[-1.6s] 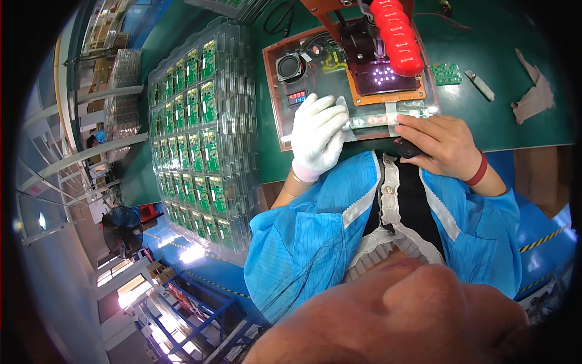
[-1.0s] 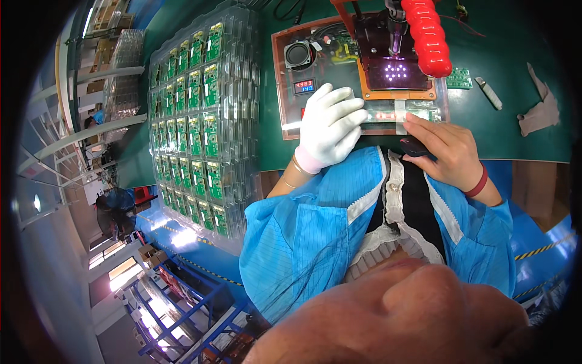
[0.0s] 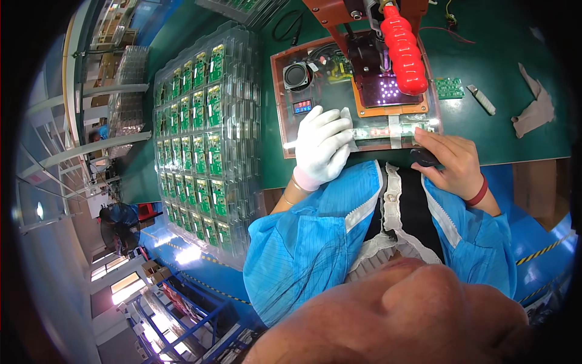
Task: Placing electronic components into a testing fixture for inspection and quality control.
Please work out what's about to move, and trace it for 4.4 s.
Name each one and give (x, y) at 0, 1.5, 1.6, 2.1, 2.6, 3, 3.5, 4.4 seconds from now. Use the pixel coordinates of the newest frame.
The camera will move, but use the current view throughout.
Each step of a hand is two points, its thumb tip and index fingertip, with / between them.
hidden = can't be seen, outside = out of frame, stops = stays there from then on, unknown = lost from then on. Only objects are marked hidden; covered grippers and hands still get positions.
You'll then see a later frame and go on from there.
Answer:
black handheld device with cable: (425, 157) (409, 146) (409, 145) (410, 145) (410, 144) (411, 145) (413, 145) (427, 143)
right hand: (416, 164)/(417, 135) (404, 161)/(407, 122) (404, 161)/(407, 122) (404, 160)/(407, 121) (404, 159)/(407, 120) (405, 158)/(407, 119) (403, 159)/(408, 117) (412, 155)/(414, 117)

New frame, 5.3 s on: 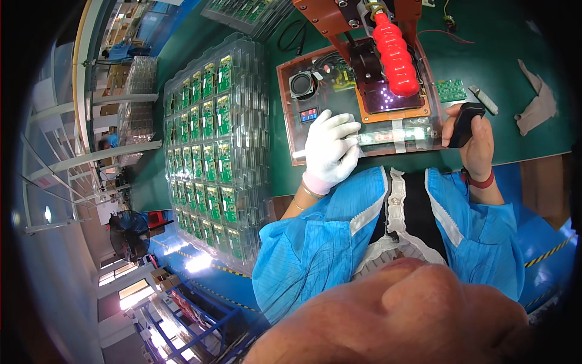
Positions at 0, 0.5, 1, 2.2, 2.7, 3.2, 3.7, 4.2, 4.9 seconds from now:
black handheld device with cable: (466, 124) (469, 120) (468, 120) (464, 110) (462, 108) (467, 111) (461, 120) (454, 122) (460, 130)
left hand: (357, 146)/(357, 143) (347, 151)/(352, 143) (347, 151)/(350, 143) (345, 151)/(351, 143) (345, 151)/(351, 143) (347, 151)/(351, 141) (321, 150)/(327, 139) (294, 143)/(299, 130) (296, 144)/(295, 127)
right hand: (473, 116)/(443, 108) (475, 109)/(449, 107) (476, 108)/(450, 107) (465, 109)/(452, 84) (465, 106)/(451, 84) (472, 106)/(453, 86) (448, 125)/(448, 96) (440, 135)/(441, 110) (445, 141)/(443, 114)

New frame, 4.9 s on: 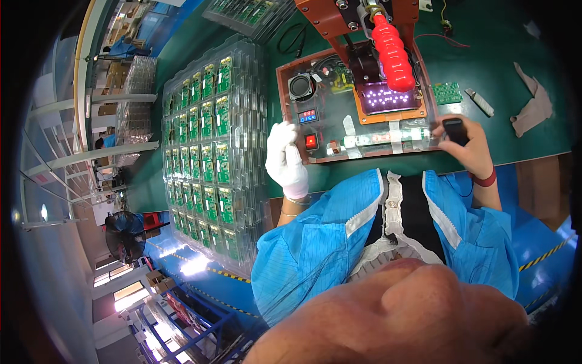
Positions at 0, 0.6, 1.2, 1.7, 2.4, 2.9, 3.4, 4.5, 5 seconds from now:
black handheld device with cable: (456, 132) (517, 94) outside outside hidden hidden hidden hidden hidden
red ribbed clamp lever: (393, 55) (393, 55) outside outside outside hidden outside hidden hidden
green circuit board: (388, 96) (388, 96) (388, 96) (254, 95) (169, 113) (173, 102) (173, 102) (173, 102) hidden
green circuit board: hidden hidden hidden hidden hidden (181, 122) (182, 124) (328, 109) (376, 102)
left hand: (294, 145)/(293, 128) (307, 144)/(299, 119) (348, 132)/(345, 106) (392, 127)/(388, 102) (163, 130)/(158, 120) (171, 131)/(171, 126) (167, 128)/(169, 127) (310, 122)/(316, 109) (376, 120)/(384, 91)
right hand: (441, 143)/(439, 116) (479, 86)/(503, 53) outside outside unknown

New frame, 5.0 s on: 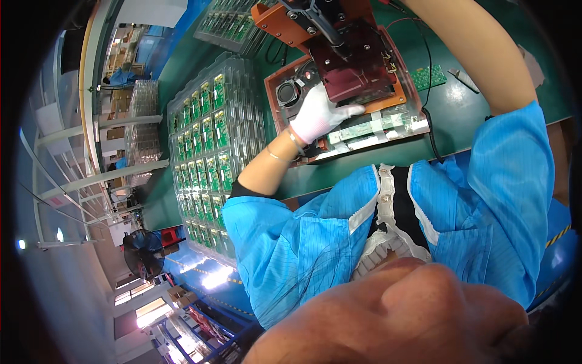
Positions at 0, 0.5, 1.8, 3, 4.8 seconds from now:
black handheld device with cable: hidden hidden (377, 96) (434, 103) (439, 90)
red ribbed clamp lever: hidden hidden (337, 39) (372, 60) (372, 60)
left hand: (362, 114)/(364, 85) (366, 112)/(367, 90) (295, 134)/(287, 112) (294, 130)/(288, 110) (290, 131)/(288, 110)
right hand: outside outside (363, 85)/(322, 76) (425, 125)/(416, 89) (435, 88)/(427, 82)

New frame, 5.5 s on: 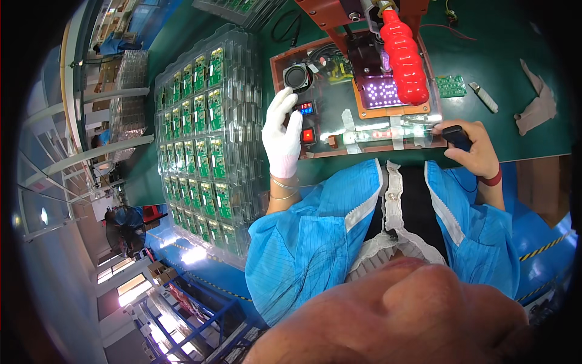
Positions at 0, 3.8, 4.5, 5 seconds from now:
black handheld device with cable: (457, 138) (472, 91) (450, 148) (415, 157)
left hand: (298, 118)/(296, 98) (298, 119)/(296, 99) (335, 138)/(338, 122) (347, 141)/(349, 126)
right hand: (447, 150)/(437, 125) (470, 94)/(469, 66) (441, 167)/(434, 128) (409, 166)/(403, 140)

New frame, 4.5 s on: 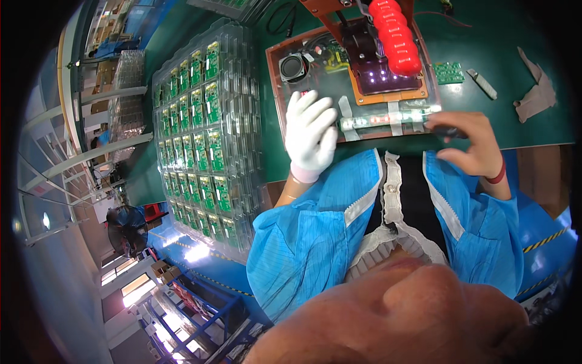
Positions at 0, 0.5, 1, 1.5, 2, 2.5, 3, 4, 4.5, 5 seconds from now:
black handheld device with cable: (449, 133) (415, 143) (414, 144) (413, 145) (424, 144) (407, 137) (408, 136) (409, 134) stops
left hand: (333, 126)/(335, 110) (345, 128)/(347, 113) (352, 132)/(354, 117) (357, 136)/(362, 122) (353, 136)/(357, 123) (349, 136)/(351, 127) stops
right hand: (441, 153)/(432, 113) (409, 153)/(402, 125) (408, 153)/(401, 125) (411, 154)/(403, 125) (417, 149)/(412, 124) (408, 147)/(407, 118) (404, 145)/(405, 114) unknown

